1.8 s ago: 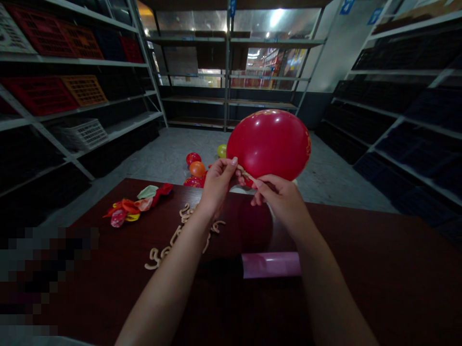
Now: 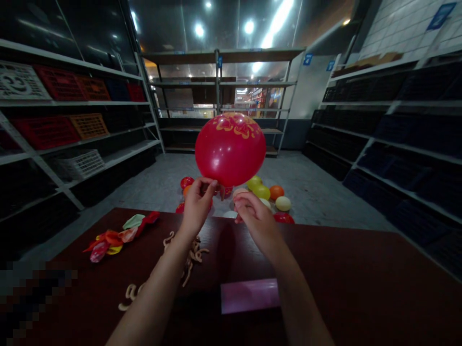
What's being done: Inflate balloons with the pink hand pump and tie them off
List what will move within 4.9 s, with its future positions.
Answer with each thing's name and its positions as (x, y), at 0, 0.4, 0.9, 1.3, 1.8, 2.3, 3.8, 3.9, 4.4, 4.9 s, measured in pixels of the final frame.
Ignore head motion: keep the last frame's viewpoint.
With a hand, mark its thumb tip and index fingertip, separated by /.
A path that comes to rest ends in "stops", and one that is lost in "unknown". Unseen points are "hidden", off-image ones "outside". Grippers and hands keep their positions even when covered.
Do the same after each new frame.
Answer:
red balloon with gold print: (230, 149) (236, 122) (222, 163) (222, 163) hidden hidden hidden hidden hidden hidden
beige balloon clip: (222, 191) (233, 154) hidden hidden hidden hidden hidden hidden hidden hidden
pink hand pump: (238, 297) (238, 297) (234, 295) (230, 288) (223, 288) (209, 285) (210, 296) stops
peach balloon: hidden hidden hidden hidden hidden (113, 245) (141, 261) (138, 262) (136, 253) (141, 249)
left hand: (217, 180)/(215, 182) (218, 172)/(218, 166) (150, 245)/(156, 238) (149, 295)/(150, 279) (124, 250)/(128, 236) (134, 252)/(136, 239) (133, 251)/(137, 243) (134, 251)/(136, 242) (139, 249)/(135, 240) (148, 244)/(139, 236)
right hand: (235, 202)/(233, 202) (243, 202)/(238, 203) (230, 301)/(231, 287) (234, 307)/(230, 278) (228, 307)/(228, 283) (211, 300)/(214, 277) (212, 320)/(218, 291) (211, 321)/(216, 291) (209, 320)/(215, 291) (211, 318)/(215, 288)

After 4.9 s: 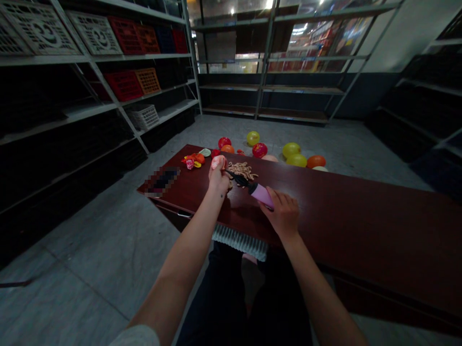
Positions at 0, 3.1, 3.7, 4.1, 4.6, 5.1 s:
pink hand pump: (260, 193) (275, 220) (262, 199) (266, 191) (274, 190) (262, 189)
peach balloon: (218, 162) (236, 184) (215, 174) (195, 154) (230, 161) (201, 156)
left hand: (222, 160)/(217, 155) (249, 175)/(251, 176) (227, 162)/(233, 166) (214, 149)/(218, 157) (245, 153)/(253, 170) (213, 145)/(221, 160)
right hand: (264, 200)/(267, 187) (273, 205)/(267, 211) (265, 208)/(268, 197) (273, 199)/(271, 187) (275, 196)/(279, 186) (268, 198)/(269, 185)

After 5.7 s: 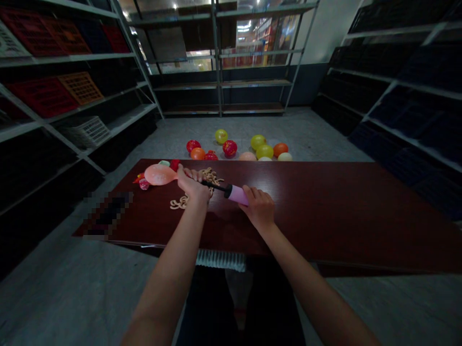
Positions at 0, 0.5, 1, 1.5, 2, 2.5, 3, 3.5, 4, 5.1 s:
pink hand pump: (236, 194) (233, 196) (227, 196) (238, 190) (227, 196) (228, 196) (238, 192) (218, 209) (230, 218) (224, 197)
peach balloon: (160, 175) (166, 182) (121, 174) (177, 164) (156, 184) (123, 179) (179, 172) (135, 185) (104, 193) (119, 182)
left hand: (179, 163)/(189, 178) (189, 170)/(192, 181) (152, 162)/(153, 172) (204, 161)/(204, 170) (180, 172)/(184, 182) (147, 164)/(153, 174) (199, 164)/(207, 176) (158, 173)/(161, 182) (137, 176)/(141, 190) (146, 165)/(154, 177)
right hand: (242, 200)/(243, 187) (240, 202)/(242, 190) (240, 203)/(241, 192) (241, 200)/(246, 187) (236, 204)/(238, 191) (238, 203)/(240, 191) (242, 198)/(247, 187) (227, 226)/(235, 210) (239, 231)/(247, 217) (237, 206)/(237, 191)

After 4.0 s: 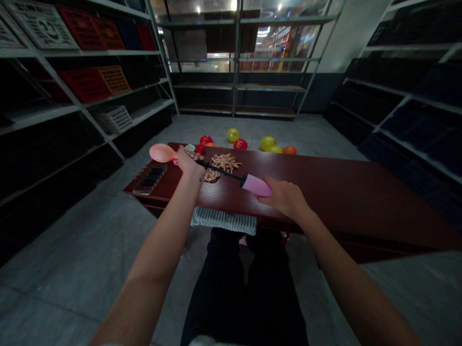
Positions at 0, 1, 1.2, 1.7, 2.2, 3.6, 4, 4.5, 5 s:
pink hand pump: (250, 184) (244, 173) (243, 173) (259, 169) (248, 171) (252, 169) (245, 172) (254, 167) (256, 169)
peach balloon: (162, 153) (168, 149) (163, 149) (205, 132) (197, 147) (208, 140) (175, 139) (182, 124) (214, 137)
left hand: (183, 145)/(187, 154) (186, 140)/(192, 149) (179, 142)/(186, 148) (221, 129)/(230, 143) (213, 141)/(220, 152) (226, 137)/(230, 149) (198, 138)/(200, 145) (196, 116)/(204, 135) (230, 134)/(235, 152)
right hand: (257, 195)/(263, 187) (253, 182)/(253, 171) (253, 182)/(254, 171) (258, 179)/(262, 169) (254, 180)/(255, 171) (255, 178)/(259, 170) (251, 181)/(255, 173) (258, 179)/(261, 170) (257, 178)/(261, 170)

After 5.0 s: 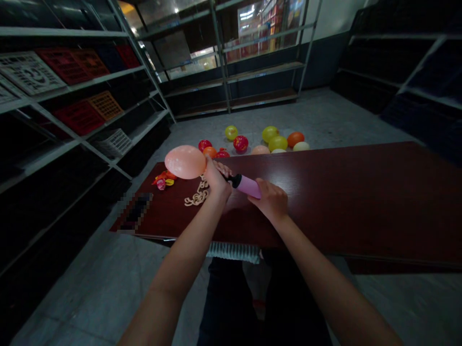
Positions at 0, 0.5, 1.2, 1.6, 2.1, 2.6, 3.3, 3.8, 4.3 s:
pink hand pump: (246, 185) (234, 194) (245, 184) (249, 182) (227, 210) (207, 245) (218, 228) (221, 205) (238, 195)
peach balloon: (186, 161) (150, 186) (161, 152) (188, 154) (176, 157) (173, 165) (169, 175) (159, 173) (149, 171)
left hand: (205, 153)/(216, 172) (172, 172)/(178, 183) (178, 140)/(195, 158) (211, 144)/(223, 163) (192, 154)/(201, 169) unknown
right hand: (252, 193)/(255, 182) (245, 199)/(246, 189) (251, 193)/(254, 182) (251, 191)/(257, 180) (222, 216)/(229, 217) (206, 251)/(212, 262) (207, 229)/(212, 240) (226, 220)/(235, 206) (244, 203)/(249, 189)

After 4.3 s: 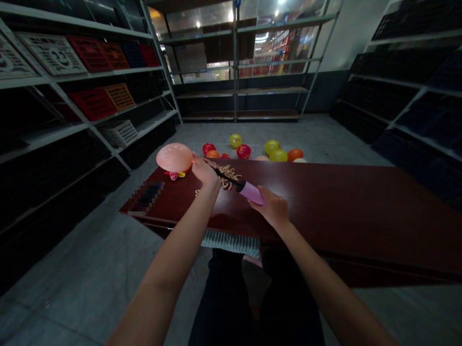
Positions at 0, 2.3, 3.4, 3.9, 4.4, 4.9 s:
peach balloon: (175, 158) hidden (183, 162) (162, 148) (202, 147) (168, 152)

